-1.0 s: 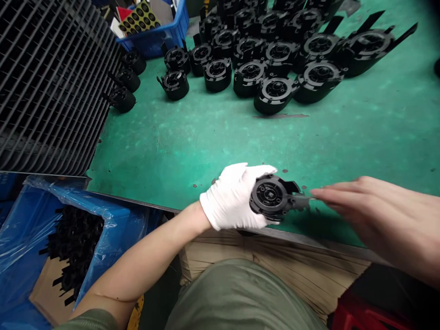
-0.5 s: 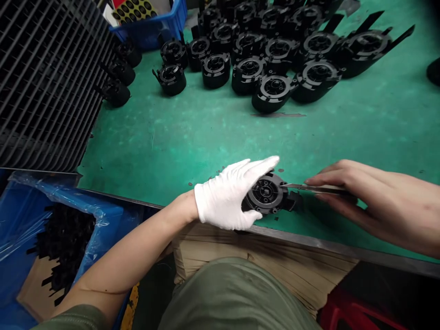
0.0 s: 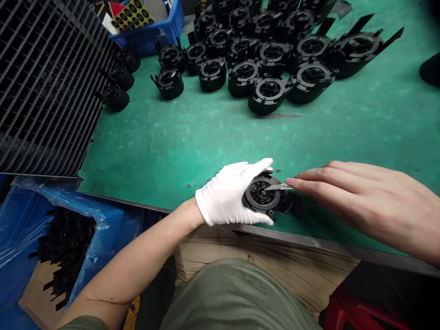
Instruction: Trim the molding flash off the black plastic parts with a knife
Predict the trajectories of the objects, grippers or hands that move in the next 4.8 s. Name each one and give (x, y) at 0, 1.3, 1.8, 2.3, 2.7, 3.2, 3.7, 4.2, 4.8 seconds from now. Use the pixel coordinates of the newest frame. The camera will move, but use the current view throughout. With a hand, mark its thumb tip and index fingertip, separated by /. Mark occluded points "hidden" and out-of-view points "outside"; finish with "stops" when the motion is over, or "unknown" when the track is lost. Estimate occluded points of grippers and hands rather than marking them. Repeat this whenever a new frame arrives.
round black plastic part: (263, 193) (263, 192) (268, 196) (265, 196) (265, 197) (265, 197) (272, 194) stops
slim metal craft knife: (287, 186) hidden (305, 207) (301, 211) (297, 208) (299, 207) (339, 192) (300, 191) (299, 192)
left hand: (279, 231)/(273, 161) (280, 229)/(269, 160) (284, 234)/(261, 170) (290, 234)/(257, 186) (292, 234)/(260, 187) (284, 233)/(262, 187) (273, 220)/(285, 162) (285, 231)/(282, 163) (285, 231)/(282, 165)

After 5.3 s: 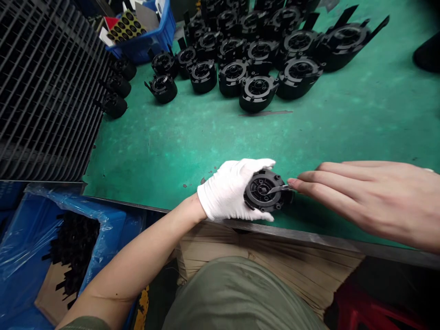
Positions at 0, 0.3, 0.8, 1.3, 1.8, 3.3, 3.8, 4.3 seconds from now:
slim metal craft knife: (289, 187) (290, 188) (291, 189) (289, 189) (289, 188) (290, 195) (295, 205) (300, 217)
left hand: (277, 226)/(275, 163) (277, 230)/(261, 167) (274, 232)/(250, 175) (274, 232)/(250, 176) (272, 232)/(250, 175) (274, 232)/(250, 175) (274, 231)/(249, 174) (275, 238)/(234, 192)

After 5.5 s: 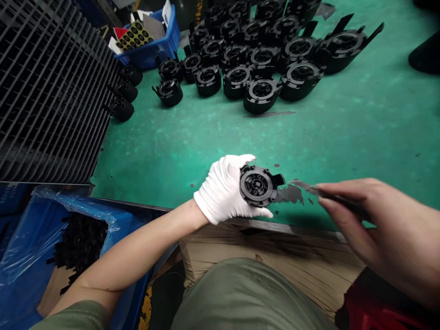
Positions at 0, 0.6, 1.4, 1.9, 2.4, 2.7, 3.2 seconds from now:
round black plastic part: (257, 185) (256, 190) (256, 188) (258, 186) (254, 185) (252, 187) (252, 193)
slim metal craft knife: (330, 195) (281, 195) (286, 198) (299, 189) (311, 179) (290, 176) (265, 178)
left hand: (273, 222)/(252, 161) (269, 225)/(251, 170) (272, 222)/(253, 170) (275, 221)/(259, 156) (251, 184)/(258, 153) (246, 178)/(256, 163) (249, 181)/(258, 168)
right hand: (314, 208)/(310, 193) (308, 209)/(287, 196) (288, 208)/(287, 197) unknown

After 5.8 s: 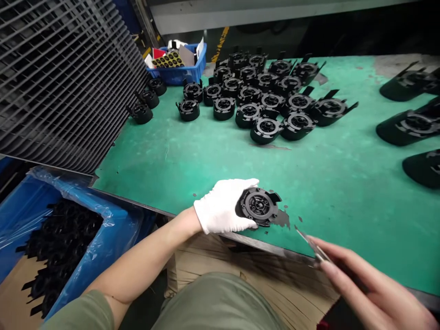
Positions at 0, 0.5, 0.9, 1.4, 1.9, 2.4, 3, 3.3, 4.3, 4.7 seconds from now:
round black plastic part: (258, 205) (261, 211) (261, 212) stops
slim metal craft knife: (322, 254) (285, 210) (285, 210) (285, 210) (286, 210) (287, 210) (286, 209) (286, 208) (284, 214) (283, 214)
left hand: (259, 230)/(258, 184) (266, 241)/(263, 202) (266, 233)/(261, 205) (271, 239)/(264, 204) (272, 238)/(266, 203) (272, 239)/(264, 205) (271, 238)/(264, 203) (271, 237)/(265, 202) (278, 245)/(263, 204) (274, 240)/(263, 202)
right hand: (319, 268)/(306, 243) (289, 225)/(284, 208) (295, 219)/(285, 204) (293, 217)/(286, 202) (292, 220)/(287, 207) (294, 220)/(287, 206) (293, 219)/(287, 207) (303, 218)/(289, 207) (298, 233)/(285, 215) (322, 241)/(281, 209)

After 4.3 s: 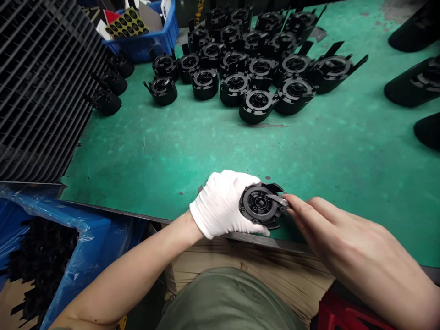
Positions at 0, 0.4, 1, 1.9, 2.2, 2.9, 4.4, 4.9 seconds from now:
right hand: (303, 223)/(285, 203) (330, 229)/(281, 198) (324, 187)/(283, 187) (295, 218)/(283, 197) (299, 219)/(285, 197) (337, 222)/(287, 197) (316, 193)/(286, 188) (319, 200)/(285, 190)

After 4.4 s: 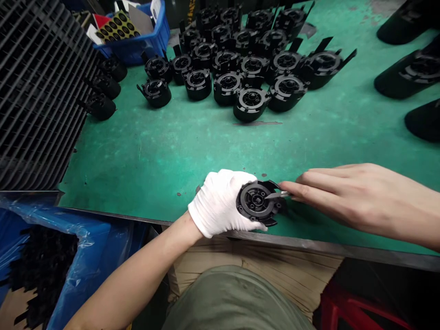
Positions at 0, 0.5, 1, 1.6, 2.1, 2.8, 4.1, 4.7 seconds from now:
round black plastic part: (258, 201) (259, 201) (259, 200) (252, 191) (258, 202) (259, 202) (259, 201) (263, 205)
slim metal craft knife: (283, 194) (279, 192) (289, 190) (316, 207) (293, 206) (284, 209) (283, 203) (289, 211)
left hand: (272, 229)/(257, 188) (271, 230)/(255, 188) (273, 231)/(256, 188) (272, 221)/(247, 175) (266, 238)/(231, 201) (267, 233)/(266, 192) (266, 232)/(267, 191) (283, 242)/(260, 188)
right hand: (311, 188)/(282, 184) (315, 194)/(281, 187) (309, 190)/(289, 183) (306, 213)/(300, 190) (291, 216)/(287, 204) (291, 220)/(287, 206) (297, 207)/(291, 207) (295, 226)/(286, 210)

